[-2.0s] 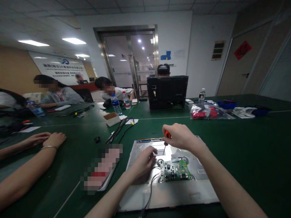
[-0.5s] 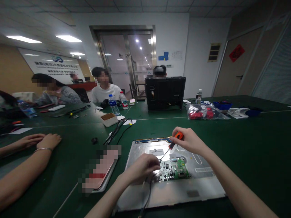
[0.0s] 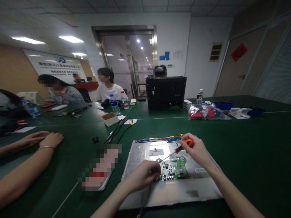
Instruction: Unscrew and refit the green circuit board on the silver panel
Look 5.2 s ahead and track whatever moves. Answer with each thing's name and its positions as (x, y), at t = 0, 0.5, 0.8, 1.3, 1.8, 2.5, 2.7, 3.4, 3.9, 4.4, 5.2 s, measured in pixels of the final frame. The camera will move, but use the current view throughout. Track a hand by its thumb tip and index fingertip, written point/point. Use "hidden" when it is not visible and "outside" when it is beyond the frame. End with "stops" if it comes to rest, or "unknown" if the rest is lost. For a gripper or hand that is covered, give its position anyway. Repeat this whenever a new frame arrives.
orange and black screwdriver: (182, 147) (182, 149) (180, 149) (180, 150) (182, 150) (181, 150) (180, 151) (176, 157) (166, 156) (157, 159) (162, 155)
left hand: (158, 176)/(159, 178) (158, 178)/(162, 179) (160, 178)/(162, 181) (158, 180)/(161, 184) (159, 181)/(161, 182) (160, 182)/(162, 182) (160, 182)/(162, 182) (160, 182)/(163, 183) stops
right hand: (179, 140)/(182, 143) (179, 144)/(181, 146) (177, 145)/(180, 146) (177, 146)/(179, 147) (177, 145)/(180, 144) (176, 146)/(181, 143) (176, 147)/(180, 148) (169, 157)/(174, 155) (158, 160)/(160, 151) (156, 165)/(154, 160) (157, 163)/(159, 156)

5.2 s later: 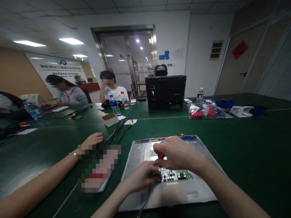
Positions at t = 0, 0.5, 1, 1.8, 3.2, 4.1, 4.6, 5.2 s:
right hand: (155, 164)/(158, 156) (158, 162)/(160, 159) (160, 162)/(159, 160) (162, 166)/(161, 161) (167, 164)/(163, 160) (165, 164)/(159, 158) stops

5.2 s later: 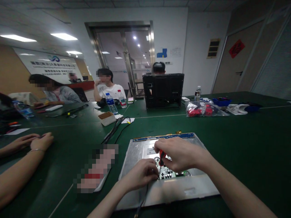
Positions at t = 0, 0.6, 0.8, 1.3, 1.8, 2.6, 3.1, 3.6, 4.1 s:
right hand: (165, 162)/(158, 156) (162, 165)/(157, 157) (160, 161)/(158, 156) (161, 163)/(155, 156) (161, 164)/(158, 157) (163, 166)/(156, 157) (160, 168)/(155, 159) (161, 166)/(154, 157) (161, 163)/(154, 154)

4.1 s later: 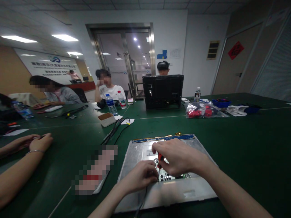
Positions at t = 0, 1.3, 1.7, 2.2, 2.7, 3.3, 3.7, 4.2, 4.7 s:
right hand: (160, 164)/(153, 156) (155, 166)/(158, 160) (157, 165)/(155, 159) (156, 165)/(154, 159) (161, 165)/(156, 162) (161, 162)/(156, 159) (158, 171)/(160, 163) (152, 163)/(157, 160) (151, 167)/(160, 165)

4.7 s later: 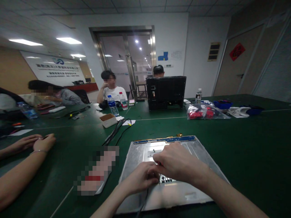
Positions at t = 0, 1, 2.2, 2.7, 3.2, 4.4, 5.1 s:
right hand: (153, 168)/(161, 166) (156, 166)/(159, 160) (158, 172)/(156, 164) (156, 167)/(156, 159) (152, 170)/(159, 163) (155, 167)/(160, 165) (153, 170)/(156, 155)

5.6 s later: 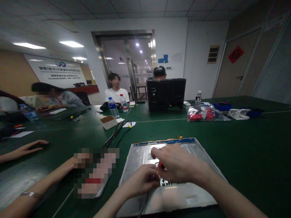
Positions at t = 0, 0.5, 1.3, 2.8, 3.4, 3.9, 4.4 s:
right hand: (158, 170)/(156, 161) (152, 168)/(159, 162) (154, 176)/(156, 166) (161, 172)/(154, 161) (157, 163)/(160, 160) (162, 165)/(157, 159) (155, 168)/(154, 161)

